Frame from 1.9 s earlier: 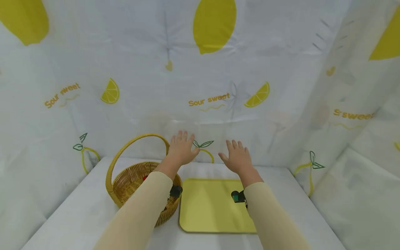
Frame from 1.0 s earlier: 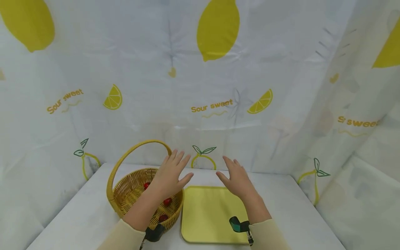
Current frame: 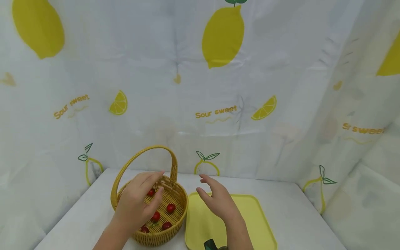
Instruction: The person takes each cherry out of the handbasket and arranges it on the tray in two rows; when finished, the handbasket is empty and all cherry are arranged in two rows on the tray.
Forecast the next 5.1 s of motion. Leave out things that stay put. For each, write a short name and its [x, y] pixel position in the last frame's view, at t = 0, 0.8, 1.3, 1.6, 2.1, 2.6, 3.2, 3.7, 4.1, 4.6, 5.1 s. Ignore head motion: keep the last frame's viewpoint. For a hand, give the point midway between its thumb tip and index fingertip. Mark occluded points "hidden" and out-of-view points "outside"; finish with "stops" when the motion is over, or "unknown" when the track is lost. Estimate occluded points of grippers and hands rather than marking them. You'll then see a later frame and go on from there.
red cherry: [171, 208] [171, 208] hidden hidden hidden [163, 208] [166, 195] [174, 187] [181, 184] [189, 182] [193, 189]
left hand: [166, 180] [125, 160] [131, 168] [131, 168] [131, 169] [131, 170] [130, 170] [130, 171] [127, 172] [124, 200] [131, 213]
right hand: [202, 182] [175, 195] [175, 199] [175, 204] [175, 205] [169, 212] [169, 198] [178, 190] [184, 186] [193, 184] [197, 191]

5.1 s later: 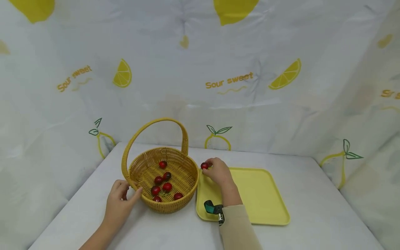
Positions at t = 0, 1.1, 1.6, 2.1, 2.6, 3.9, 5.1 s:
red cherry: [168, 187] [168, 187] [168, 187] [168, 187] [167, 187] [166, 182] [189, 157]
right hand: [208, 168] [196, 156] [176, 166] [169, 175] [172, 189] [171, 185] [195, 159]

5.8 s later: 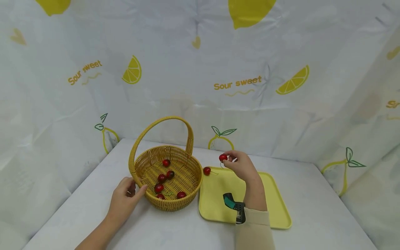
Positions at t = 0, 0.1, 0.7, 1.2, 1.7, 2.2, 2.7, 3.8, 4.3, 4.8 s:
red cherry: [223, 158] [225, 160] [224, 171] stops
right hand: [228, 159] [231, 161] [229, 173] [229, 171] [226, 160] [205, 155] [180, 163] [161, 190] [163, 191] [167, 192]

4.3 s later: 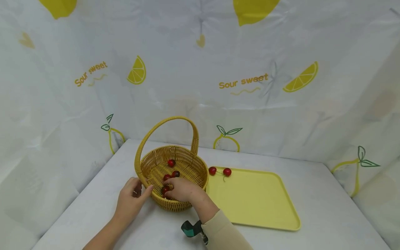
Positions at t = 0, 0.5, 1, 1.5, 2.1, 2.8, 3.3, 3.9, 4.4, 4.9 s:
dark red cherry: [166, 190] [169, 190] [170, 189] [174, 174] [184, 161] [209, 151] [227, 152] [240, 163] [240, 171] [238, 171]
right hand: [168, 191] [173, 192] [173, 193] [172, 178] [187, 164] [212, 153] [231, 153] [245, 163] [245, 173] [247, 171]

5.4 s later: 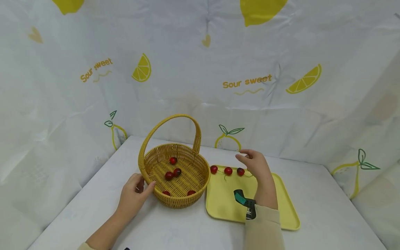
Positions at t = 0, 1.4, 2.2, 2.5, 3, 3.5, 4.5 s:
red cherry: [166, 193] [166, 193] [166, 193] [166, 193] [168, 192] [167, 180] [197, 154]
right hand: [243, 154] [181, 175] [171, 196] [171, 197] [172, 196] [172, 184] [201, 157]

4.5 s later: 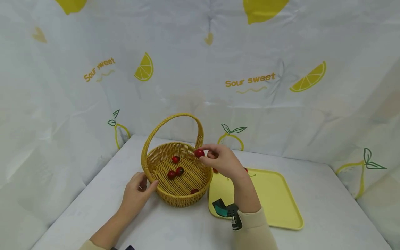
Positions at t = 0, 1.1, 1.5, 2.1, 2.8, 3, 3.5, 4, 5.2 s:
red cherry: [199, 153] [254, 149] [262, 160] [260, 172] stops
right hand: [204, 156] [260, 150] [269, 161] [266, 173] [256, 156] [247, 151] [222, 149] [199, 157] [184, 175]

